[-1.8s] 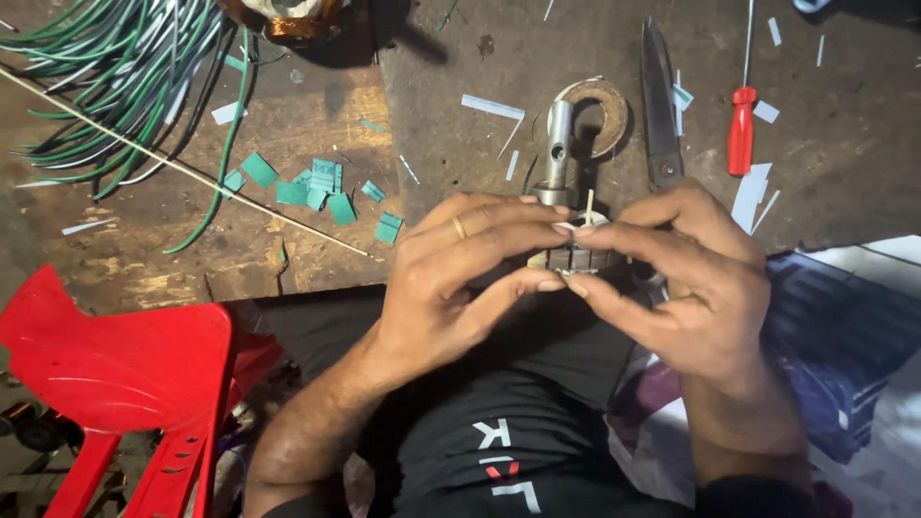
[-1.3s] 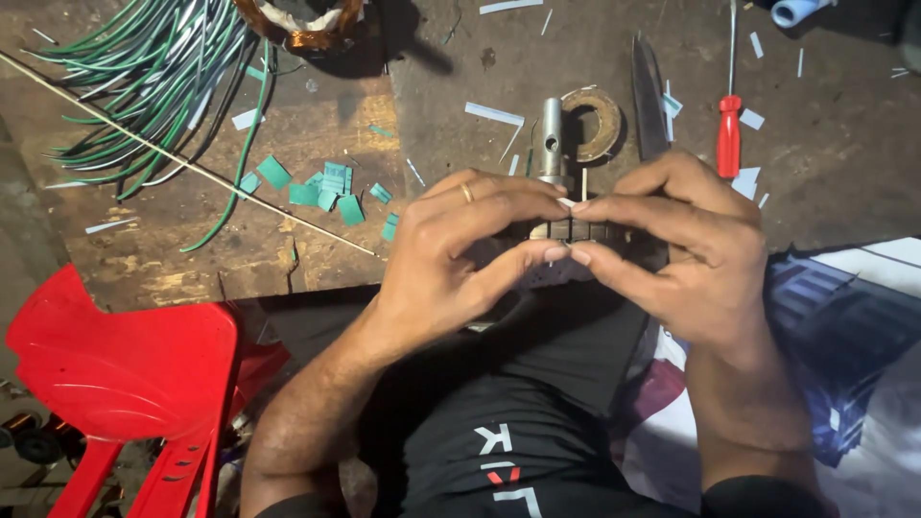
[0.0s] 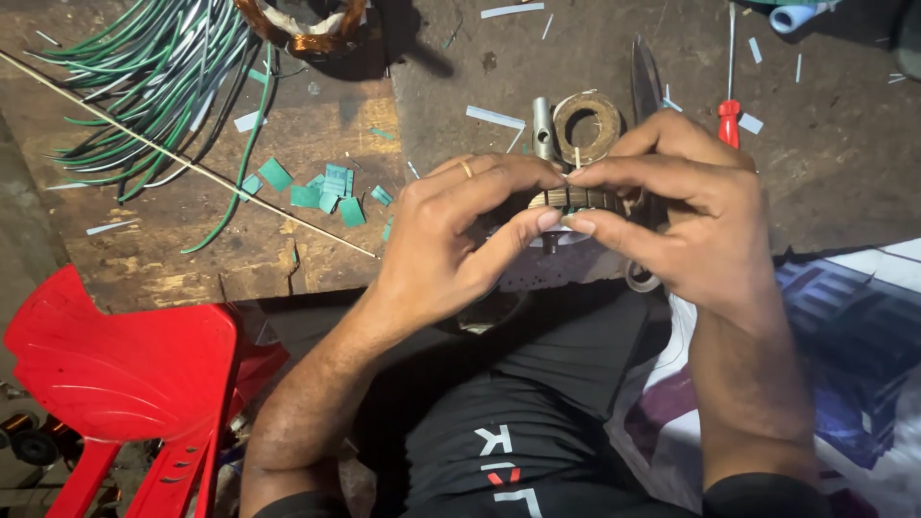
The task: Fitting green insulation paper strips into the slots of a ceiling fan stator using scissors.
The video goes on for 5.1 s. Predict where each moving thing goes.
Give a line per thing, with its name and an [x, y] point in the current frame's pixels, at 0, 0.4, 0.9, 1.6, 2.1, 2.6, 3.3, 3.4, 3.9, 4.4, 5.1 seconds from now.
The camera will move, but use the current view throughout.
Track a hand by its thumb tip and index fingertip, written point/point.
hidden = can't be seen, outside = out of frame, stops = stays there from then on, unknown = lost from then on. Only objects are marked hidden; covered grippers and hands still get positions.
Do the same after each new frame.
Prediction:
ceiling fan stator with metal shaft: [564, 203] [561, 203] [568, 205] [557, 227] [548, 234] [503, 234] [520, 230] [526, 231] [541, 219] [496, 255] [496, 255]
large metal scissors: [646, 89] [646, 89] [646, 89] [646, 89] [646, 89] [646, 89] [646, 89] [646, 89] [646, 89] [655, 183] [620, 318]
green insulation paper piece: [304, 197] [304, 197] [304, 197] [304, 197] [304, 197] [304, 197] [304, 197] [304, 197] [391, 244] [480, 291] [524, 275]
left hand: [552, 219]/[549, 180] [555, 216]/[549, 178] [558, 223]/[549, 173] [550, 208]/[554, 176] [484, 244]/[485, 205] [473, 248]/[471, 198] [370, 236]/[351, 210] [334, 226]/[313, 202] [355, 199]/[346, 186] [477, 296]/[467, 264] [523, 283]/[530, 252]
right hand: [576, 225]/[582, 170] [576, 216]/[582, 171] [577, 212]/[581, 171] [622, 235]/[591, 217] [613, 248]/[634, 192] [579, 250]/[600, 189] [609, 239]/[639, 177] [620, 236]/[650, 181] [633, 227]/[670, 172] [660, 251]/[666, 241] [572, 342]/[583, 329]

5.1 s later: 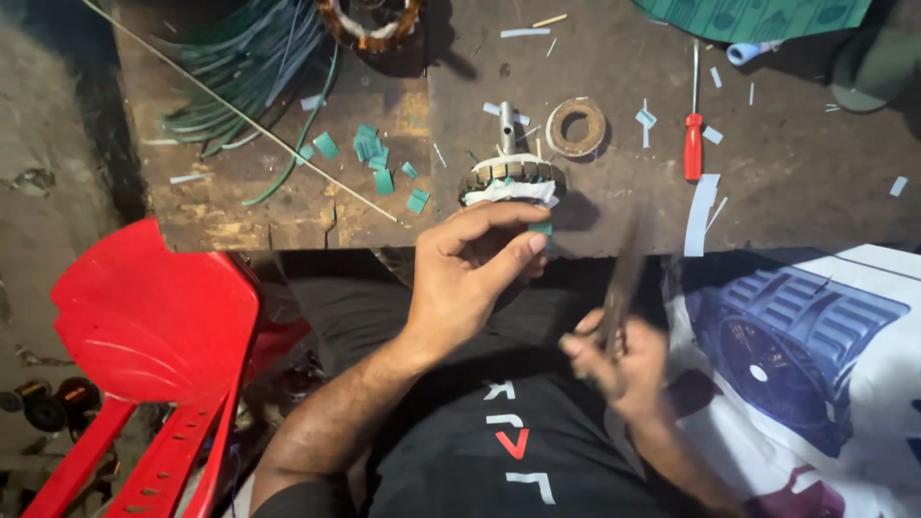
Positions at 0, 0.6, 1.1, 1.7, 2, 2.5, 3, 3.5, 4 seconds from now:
large metal scissors: [619, 299] [558, 288] [560, 289] [558, 290] [558, 280] [637, 241] [672, 193] stops
green insulation paper piece: [541, 229] [549, 211] [552, 215] [553, 215] [550, 210] [560, 226] [571, 274] [572, 265] [605, 261]
left hand: [538, 243]/[545, 218] [539, 227]/[548, 198] [543, 231]/[552, 202] [542, 230]/[551, 201] [542, 226]/[549, 197] [545, 234]/[555, 207] [549, 268]/[559, 248] [553, 280]/[558, 261] [586, 264]/[587, 252]
right hand: [575, 333]/[585, 322] [519, 350]/[532, 319] [521, 346]/[531, 311] [521, 345]/[529, 311] [524, 340]/[536, 316] [590, 303]/[611, 265] [568, 286]/[581, 266] [577, 279]/[584, 253] [592, 277]/[619, 249]

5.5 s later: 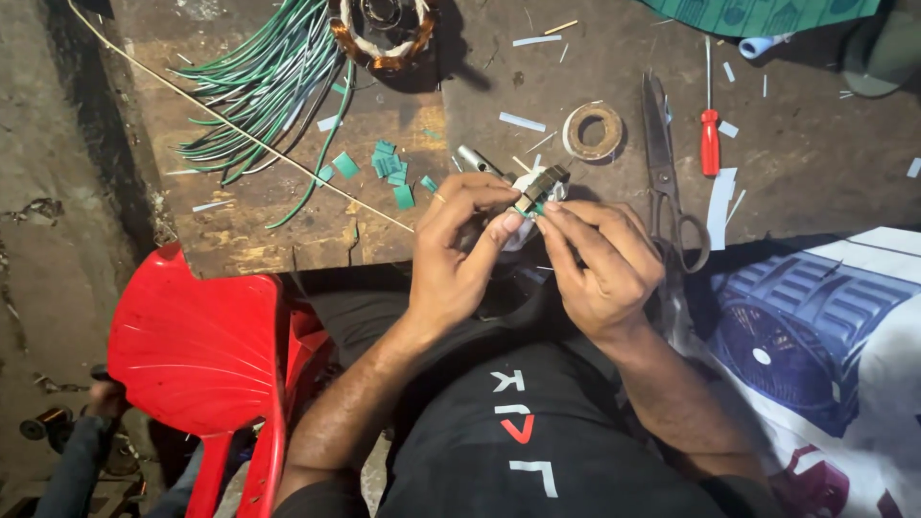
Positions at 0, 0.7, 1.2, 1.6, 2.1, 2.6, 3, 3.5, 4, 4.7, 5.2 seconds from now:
ceiling fan stator with metal shaft: [530, 194] [531, 197] [528, 202] [523, 207] [524, 204] [525, 197] [527, 186] [523, 175] [512, 176] [514, 186] [505, 205]
left hand: [515, 219]/[512, 197] [518, 229]/[516, 205] [513, 212]/[521, 193] [515, 216]/[514, 183] [521, 215]/[514, 187] [523, 215]/[514, 184] [523, 212]/[514, 183] [520, 211]/[512, 181] [512, 215]/[504, 182] [519, 220]/[504, 186] [491, 209]/[504, 187]
right hand: [540, 217]/[552, 204] [543, 224]/[553, 206] [548, 224]/[567, 189] [542, 214]/[549, 178] [541, 211]/[546, 175] [542, 216]/[540, 174] [540, 210]/[538, 172] [536, 214]/[533, 174] [531, 218]/[529, 173] [534, 216]/[529, 180] [573, 221]/[589, 180]

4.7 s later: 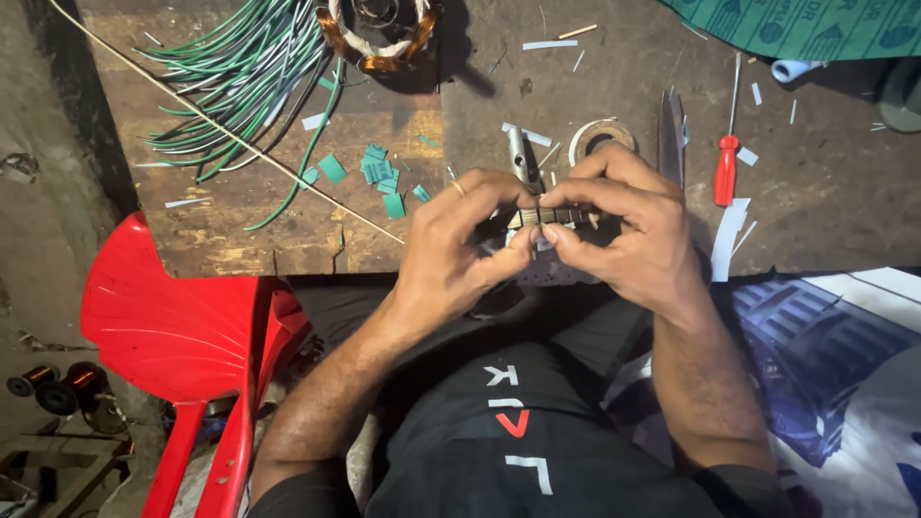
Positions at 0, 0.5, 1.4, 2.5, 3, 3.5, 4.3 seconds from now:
ceiling fan stator with metal shaft: [543, 216] [531, 239] [547, 251] [510, 240] stops
large metal scissors: [672, 151] [672, 151] [672, 151] [672, 151] [672, 151] [666, 212] [645, 329]
green insulation paper piece: hidden hidden hidden hidden hidden [475, 241] [538, 264]
left hand: [536, 238]/[523, 201] [507, 224]/[522, 201] [478, 234]/[479, 214] [382, 213]/[373, 194] [389, 196]/[378, 180] [460, 263]/[452, 240] [532, 279]/[539, 246]
right hand: [550, 232]/[549, 195] [591, 241]/[612, 200] [504, 261]/[606, 196] [549, 261]/[596, 198] [598, 265]/[643, 220] [663, 282]/[668, 271] [581, 365]/[593, 346]

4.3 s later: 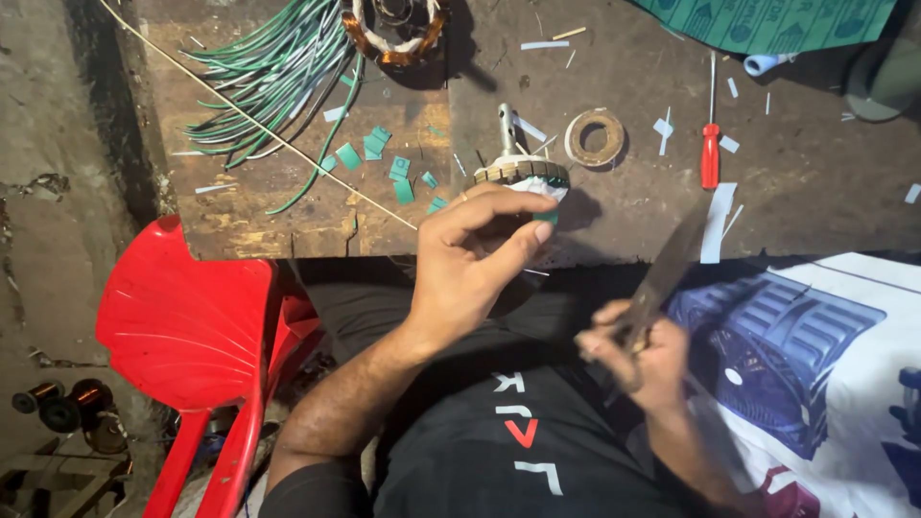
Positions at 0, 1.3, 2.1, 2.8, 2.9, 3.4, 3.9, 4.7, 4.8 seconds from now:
ceiling fan stator with metal shaft: [520, 176] [520, 176] [520, 176] [520, 176] [520, 176] [520, 176] [526, 190] [536, 193] [536, 193]
large metal scissors: [648, 298] [555, 282] [563, 278] [675, 169] stops
green insulation paper piece: [547, 217] [542, 211] [550, 209] [561, 232] [561, 239] [552, 248] [546, 207] stops
left hand: [541, 232]/[547, 200] [536, 224]/[543, 195] [547, 223]/[554, 194] [545, 239]/[541, 223] [547, 247]/[542, 235] [541, 257]/[538, 246] [506, 174]/[516, 163] [525, 212]/[528, 189] [525, 212]/[528, 188]
right hand: [586, 336]/[597, 318] [521, 340]/[529, 311] [527, 332]/[538, 310] [629, 246]/[659, 219] [579, 257]/[616, 227] [551, 261]/[572, 238] [547, 214]/[564, 200] [555, 210]/[568, 200] [555, 209]/[569, 200]

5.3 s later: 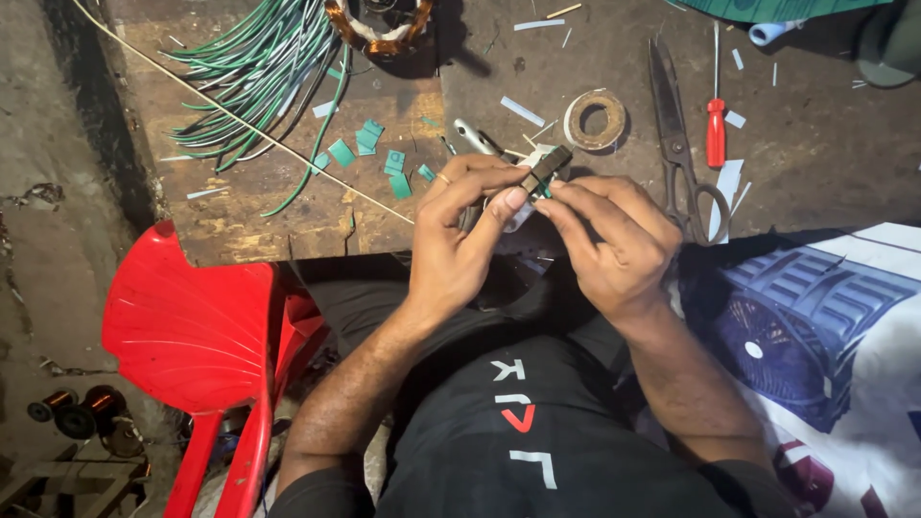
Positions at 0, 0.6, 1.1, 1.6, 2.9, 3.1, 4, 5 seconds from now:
ceiling fan stator with metal shaft: [531, 178] [532, 185] [533, 190] [537, 199] [539, 212] [538, 211] stops
green insulation paper piece: [545, 193] [538, 200] [538, 204] [537, 214] hidden hidden hidden hidden
left hand: [520, 198]/[522, 173] [517, 200]/[524, 173] [529, 215]/[523, 179] [529, 224]/[525, 186] [525, 235]/[526, 200] [526, 235]/[525, 202] [526, 232]/[523, 198] [530, 233]/[527, 193]
right hand: [544, 200]/[559, 182] [547, 211]/[558, 165] [545, 213]/[555, 171] [549, 222]/[556, 180] [548, 231]/[552, 194] [548, 230]/[555, 195] [547, 229]/[555, 194] [545, 223]/[557, 188]

